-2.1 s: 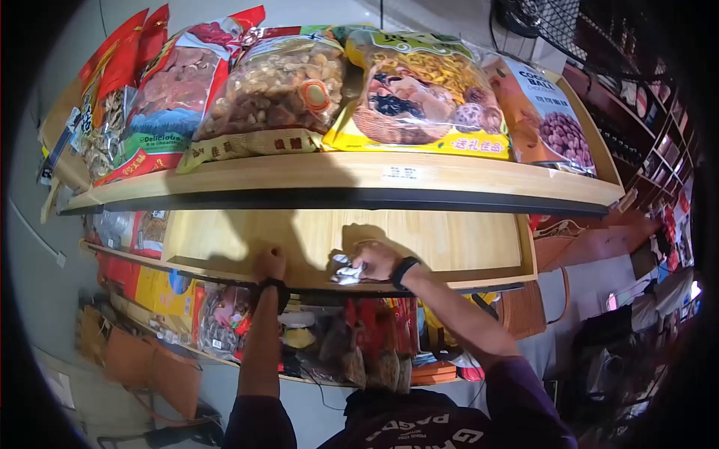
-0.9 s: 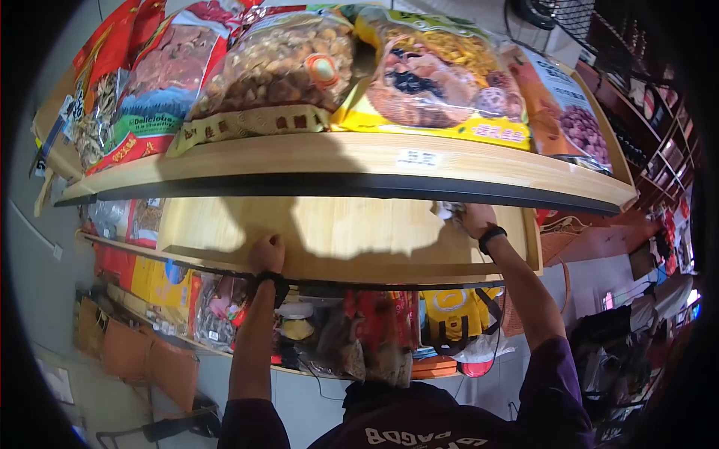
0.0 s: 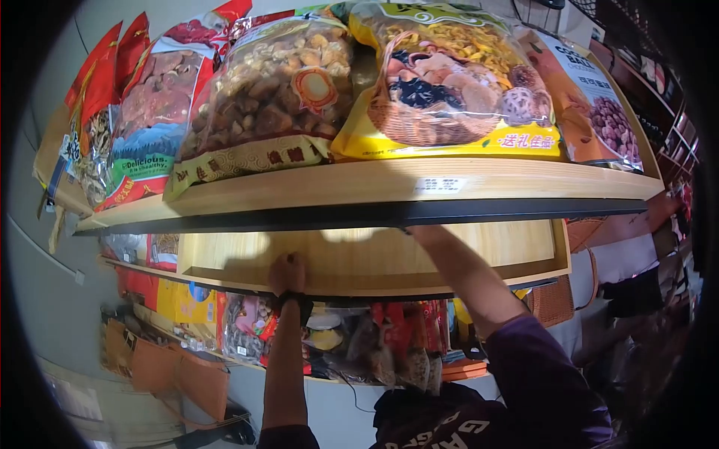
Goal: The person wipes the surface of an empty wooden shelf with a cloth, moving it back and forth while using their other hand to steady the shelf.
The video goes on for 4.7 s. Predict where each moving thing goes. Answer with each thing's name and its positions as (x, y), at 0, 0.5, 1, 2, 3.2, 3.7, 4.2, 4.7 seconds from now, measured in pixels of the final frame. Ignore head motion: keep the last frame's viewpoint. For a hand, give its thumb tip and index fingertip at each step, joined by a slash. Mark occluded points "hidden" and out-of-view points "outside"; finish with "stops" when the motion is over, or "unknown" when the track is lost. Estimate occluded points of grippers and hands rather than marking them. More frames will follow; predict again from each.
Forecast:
white cleaning cloth: hidden hidden hidden (520, 226) (511, 255) (499, 241) hidden hidden
right hand: (371, 206)/(371, 201) (515, 190)/(514, 181) (534, 202)/(534, 190) (528, 234)/(527, 229) (527, 262)/(519, 248) (523, 242)/(512, 233) (494, 192)/(492, 184) (489, 187)/(486, 174)

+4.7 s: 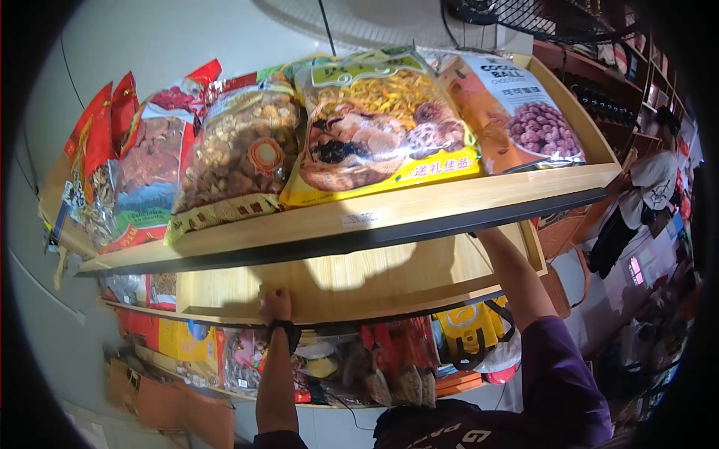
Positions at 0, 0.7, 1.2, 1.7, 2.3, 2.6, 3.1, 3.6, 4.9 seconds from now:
white cleaning cloth: hidden (443, 269) (444, 276) (428, 257) (416, 248) (410, 244) (420, 284) (414, 285) (384, 244)
right hand: (451, 208)/(448, 196) (463, 267)/(455, 261) (458, 287)/(454, 276) (443, 252)/(437, 247) (434, 217)/(428, 204) (423, 235)/(413, 227) (438, 290)/(424, 281) (428, 288)/(422, 284) (398, 226)/(393, 218)

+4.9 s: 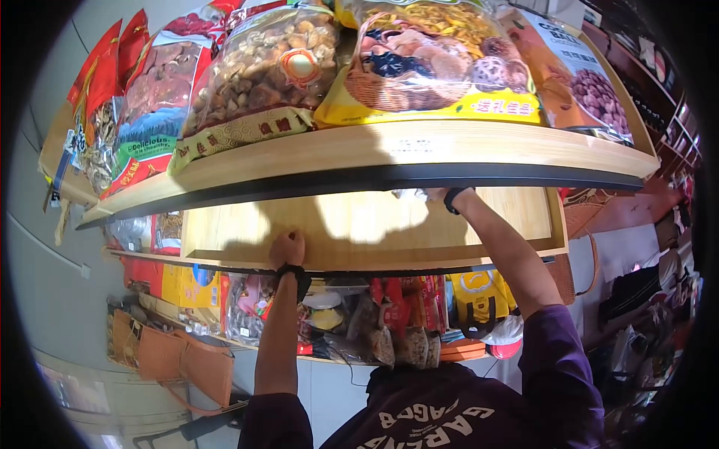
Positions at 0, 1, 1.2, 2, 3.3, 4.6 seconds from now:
white cleaning cloth: (409, 193) (410, 235) (420, 234) (390, 204) (377, 237) hidden
left hand: (297, 230)/(292, 236) (349, 232)/(340, 231) (442, 254)/(434, 224) (405, 222)/(407, 193) (379, 264)/(386, 242) (378, 160)/(382, 146)
right hand: (426, 176)/(422, 167) (544, 237)/(545, 242) (553, 233)/(547, 243) (546, 232)/(544, 231) (540, 233)/(543, 235) (517, 227)/(525, 235)

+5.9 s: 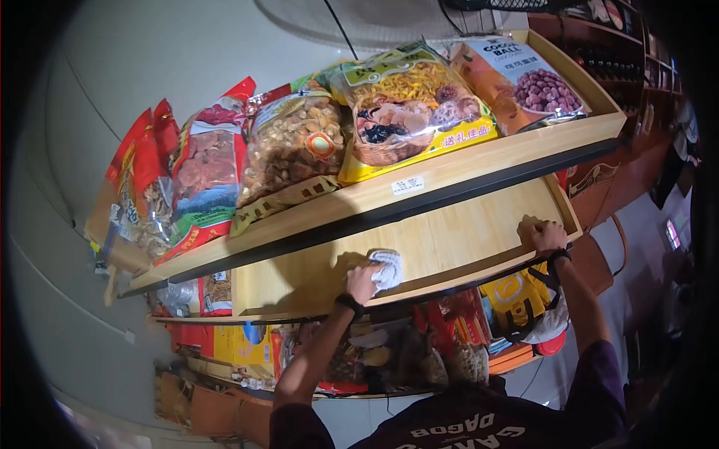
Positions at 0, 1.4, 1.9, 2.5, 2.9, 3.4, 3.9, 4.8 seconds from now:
white cleaning cloth: (385, 269) (384, 278) (374, 257) (363, 235) (359, 276) (360, 283) (354, 245) hidden
left hand: (374, 282)/(383, 264) (374, 289)/(380, 275) (356, 231)/(361, 219) (359, 235)/(364, 223) (350, 285)/(357, 272) (348, 292)/(355, 280) (348, 252)/(350, 241) (335, 222)/(338, 213)

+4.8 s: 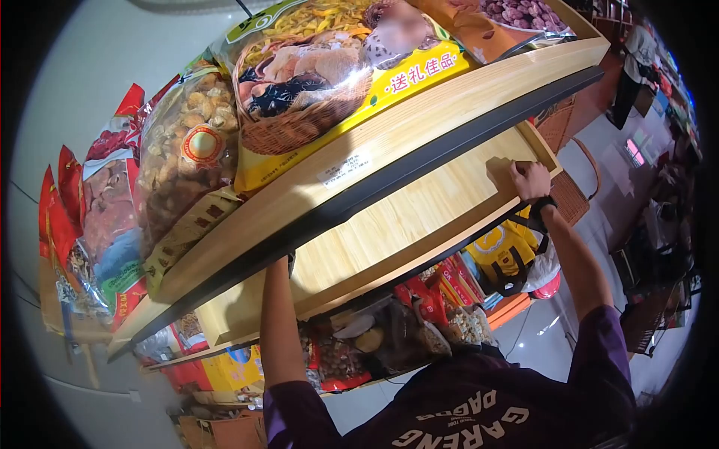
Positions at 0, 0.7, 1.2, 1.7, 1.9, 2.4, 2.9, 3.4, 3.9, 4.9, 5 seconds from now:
white cleaning cloth: hidden (304, 235) (324, 277) (327, 283) (328, 278) (307, 250) (295, 237) (296, 247) (297, 257) (300, 265) (295, 255)
left hand: (277, 217)/(278, 206) (296, 246)/(299, 230) (315, 288)/(316, 274) (316, 297)/(320, 282) (317, 291)/(320, 278) (301, 260)/(302, 247) (283, 222)/(277, 208) (276, 217)/(274, 204) (293, 265)/(292, 252) (293, 277)/(294, 264) (289, 265)/(289, 252)
right hand: (513, 164)/(518, 171) (512, 168)/(514, 170) (507, 176)/(512, 173) (507, 175)/(517, 171) (493, 186)/(500, 178) (481, 186)/(491, 187) (483, 190)/(488, 185) (485, 188)/(492, 186) (482, 190)/(486, 185) (487, 185)/(495, 187) (488, 183)/(494, 185)

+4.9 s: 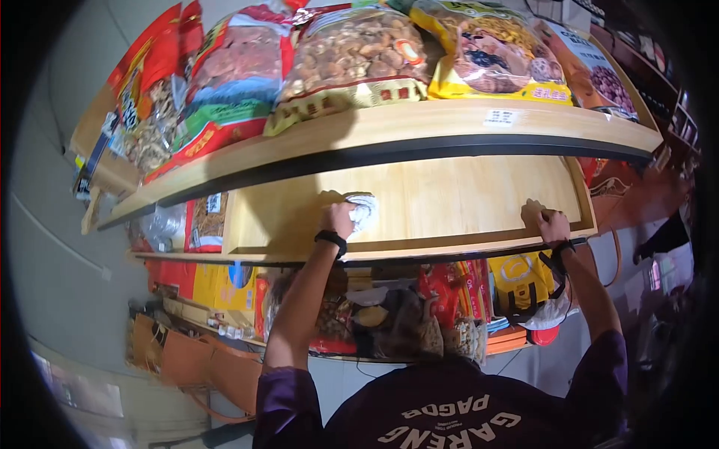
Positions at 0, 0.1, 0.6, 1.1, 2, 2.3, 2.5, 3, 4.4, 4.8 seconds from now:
white cleaning cloth: (361, 210) (359, 200) hidden hidden (346, 231) (340, 207) (334, 201) hidden (333, 230) (333, 216)

